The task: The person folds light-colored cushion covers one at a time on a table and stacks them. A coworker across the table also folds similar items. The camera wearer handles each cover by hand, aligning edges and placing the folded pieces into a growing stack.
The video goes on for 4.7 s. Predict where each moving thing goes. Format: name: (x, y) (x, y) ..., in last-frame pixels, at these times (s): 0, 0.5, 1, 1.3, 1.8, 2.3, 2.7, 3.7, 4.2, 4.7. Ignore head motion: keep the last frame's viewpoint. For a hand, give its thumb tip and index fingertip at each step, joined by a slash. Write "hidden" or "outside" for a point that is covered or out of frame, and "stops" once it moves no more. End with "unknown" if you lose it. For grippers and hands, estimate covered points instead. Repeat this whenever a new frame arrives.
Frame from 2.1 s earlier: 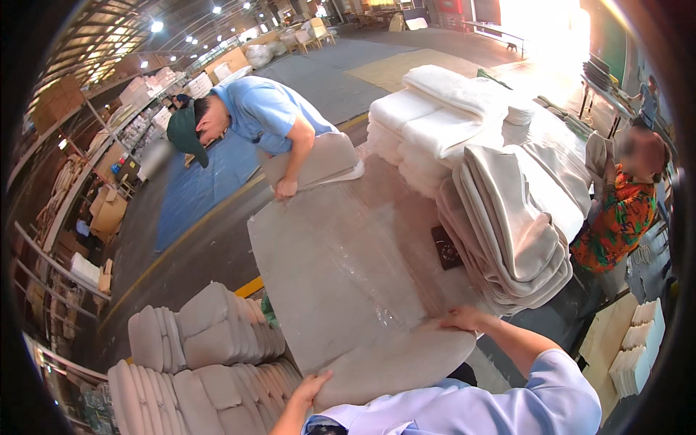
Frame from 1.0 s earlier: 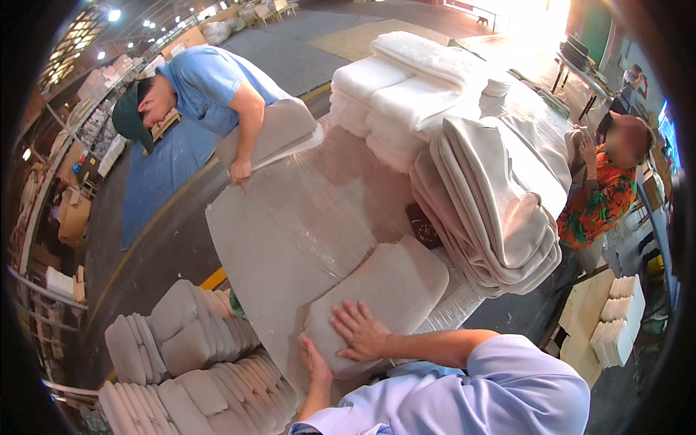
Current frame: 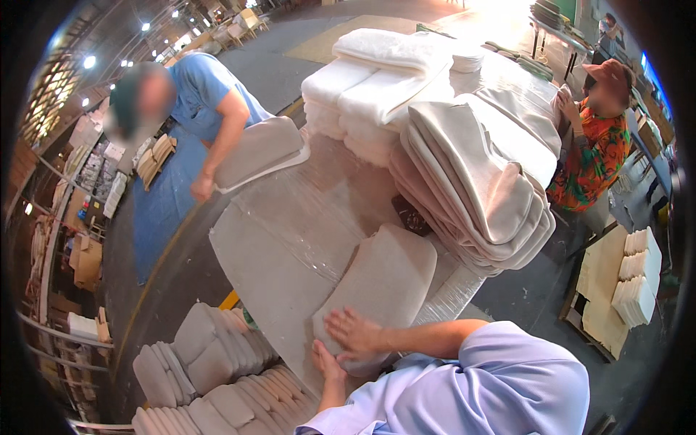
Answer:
gray upholstered cushion: (377, 296) (370, 298) (371, 304) (377, 323) (378, 323) (388, 320) (360, 313) (381, 316) (381, 320) (372, 320)
left hand: (314, 336)/(319, 335) (330, 347)/(321, 335) (345, 374)/(327, 357) (338, 378)/(328, 368) (354, 363)/(335, 344) (325, 347)/(312, 346) (277, 336)/(279, 331) (375, 329)/(358, 306) (349, 320)/(332, 301) (298, 356)/(307, 351)
right hand: (339, 352)/(328, 323) (402, 222)/(403, 221) (427, 222)/(410, 232) (429, 251)/(411, 244) (394, 296)/(394, 265) (412, 269)/(415, 260) (404, 239)/(408, 239) (393, 316)/(393, 279) (415, 298)/(412, 267) (431, 250)/(422, 258)

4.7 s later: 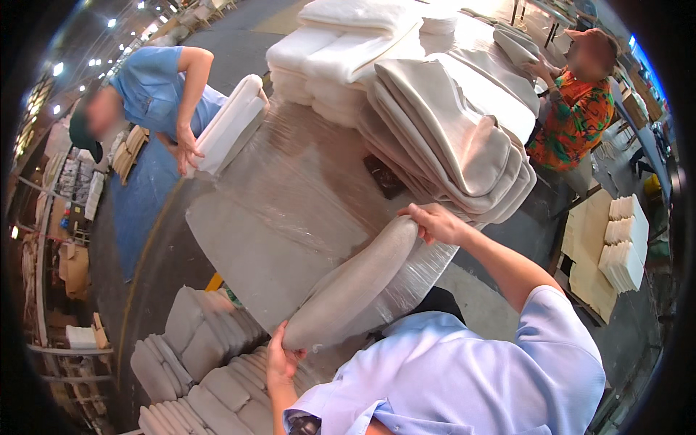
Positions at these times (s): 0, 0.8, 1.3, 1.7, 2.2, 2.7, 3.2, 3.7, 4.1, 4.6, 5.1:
gray upholstered cushion: (352, 283) (352, 279) (364, 318) (366, 300) (339, 285) (324, 340) (349, 345) (289, 351) (272, 376) outside outside
left hand: (281, 326)/(291, 320) (301, 340)/(311, 333) (358, 295)/(348, 286) (366, 283)/(357, 284) (360, 278)/(352, 280) (326, 323)/(328, 317) (322, 326)/(326, 331) (334, 376)/(327, 356) outside/(293, 428) outside outside
right hand: (409, 205)/(401, 215) (428, 228)/(415, 239) (381, 281)/(378, 274) (381, 275)/(384, 268) (374, 264)/(372, 257) (426, 254)/(420, 254) (439, 227)/(430, 245) (357, 254)/(344, 254) (295, 336)/(292, 328) (223, 402)/(226, 391) (251, 399)/(246, 377)

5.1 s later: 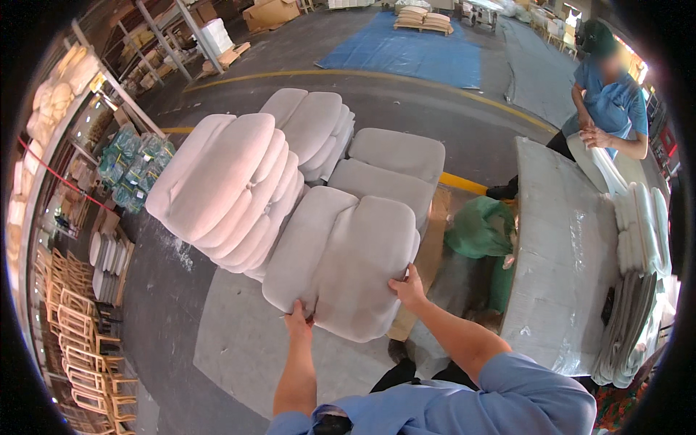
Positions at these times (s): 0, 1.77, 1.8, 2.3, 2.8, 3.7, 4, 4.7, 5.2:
gray upholstered cushion: (364, 266) hidden hidden hidden hidden (634, 301) stops
white padded panel: (639, 344) (639, 344) (639, 344) (638, 338) (645, 335) (648, 319) (587, 327) (575, 305) (576, 307)
left hand: (296, 293)/(293, 295) (599, 340)/(604, 327) (606, 342)/(612, 330) (599, 385)/(617, 362) (593, 387)/(612, 362) (631, 267)/(622, 251) (553, 305)/(539, 296) (538, 296)/(525, 277) (537, 286)/(517, 279)
right hand: (385, 279)/(404, 261) (587, 398)/(585, 396) (592, 397)/(590, 395) (623, 373)/(618, 376) (638, 360)/(634, 364) unknown

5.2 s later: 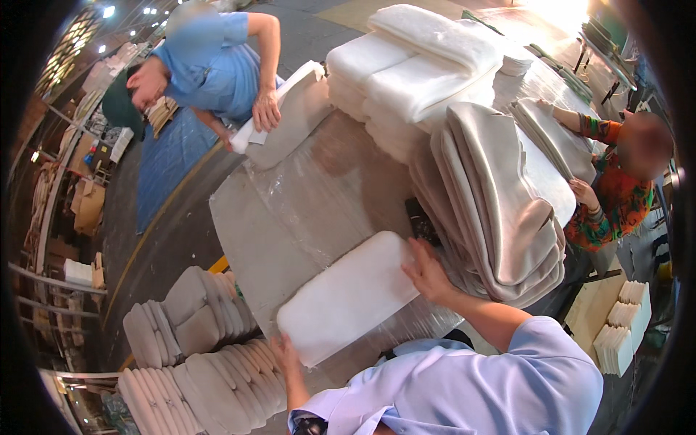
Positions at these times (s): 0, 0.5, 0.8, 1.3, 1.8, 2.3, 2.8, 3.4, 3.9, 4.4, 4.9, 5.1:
white padded panel: (350, 297) (347, 301) (348, 321) (356, 347) (374, 350) (379, 382) (382, 368) (383, 363) (393, 343) (394, 356) (389, 377) (402, 375)
left hand: (285, 329)/(276, 331) (265, 306)/(280, 305) (259, 337)/(266, 331) (361, 341)/(345, 315) (379, 350)/(370, 326) (388, 353)/(379, 328) (384, 356)/(379, 332) (389, 357)/(383, 330) (384, 357)/(377, 331) (383, 356)/(381, 332) (370, 347)/(373, 324) (389, 353)/(389, 327)
right hand: (401, 266)/(411, 239) (389, 231)/(395, 234) (424, 257)/(423, 270) (431, 279)/(427, 284) (479, 219)/(486, 203) (435, 313)/(434, 305) (537, 217)/(536, 176) (486, 171)/(496, 128) (432, 187)/(436, 154) (461, 260)/(471, 214) (469, 222)/(472, 208) (481, 215)/(478, 204)

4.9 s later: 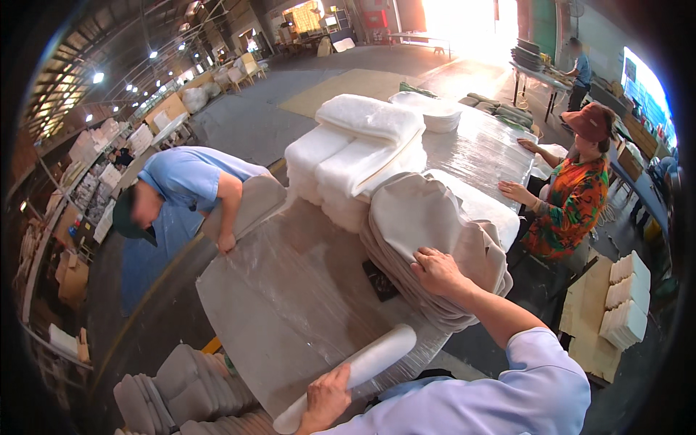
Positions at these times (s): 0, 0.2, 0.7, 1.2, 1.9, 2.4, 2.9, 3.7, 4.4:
white padded panel: (347, 375) (359, 376) (346, 390) (346, 390) (346, 390) (346, 390) (346, 390) (346, 390) (359, 384)
gray fabric cushion cover: (435, 231) (437, 228) (341, 312) (313, 339) (332, 317) (341, 320) (354, 319) (370, 335) (270, 340)
left hand: (350, 387)/(349, 367) (370, 392)/(365, 368) (328, 346)/(321, 328) (256, 324)/(255, 316) (278, 360)/(306, 338) (309, 351)/(323, 320) (316, 346)/(324, 315) (311, 348)/(312, 318) (244, 379)/(239, 337)
right hand: (413, 265)/(416, 254) (418, 255)/(416, 248) (368, 341)/(352, 323) (381, 312)/(366, 277) (377, 300)/(371, 293) (374, 298)/(369, 291) (379, 298)/(372, 279) (384, 269)/(372, 270) (406, 363)/(379, 341)

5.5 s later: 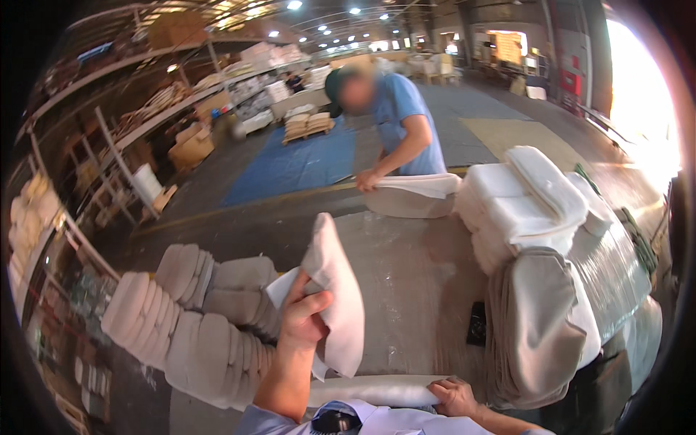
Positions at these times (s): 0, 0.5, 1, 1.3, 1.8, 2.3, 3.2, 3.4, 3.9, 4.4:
white padded panel: (381, 390) (408, 391) stops
gray fabric cushion cover: (332, 296) (439, 320) (430, 312) (430, 315) (429, 324) (433, 320) (451, 366) (433, 361) (415, 369) (354, 399)
left hand: (324, 296)/(326, 254) (438, 336)/(449, 325) (383, 314)/(401, 298) (401, 324)/(411, 298) (395, 320)/(408, 298) (405, 337)/(418, 307) (398, 358)/(411, 346) (371, 364)/(382, 364) (349, 382)/(360, 377) (299, 404)/(305, 401)
right hand: (436, 403)/(431, 388) (493, 293)/(483, 265) (493, 268)/(480, 271) (481, 286)/(474, 289) (482, 299)/(474, 295) (476, 299)/(468, 290) (396, 325)/(388, 335) (390, 341)/(384, 351) (374, 359)/(371, 366) (324, 394)/(319, 389)

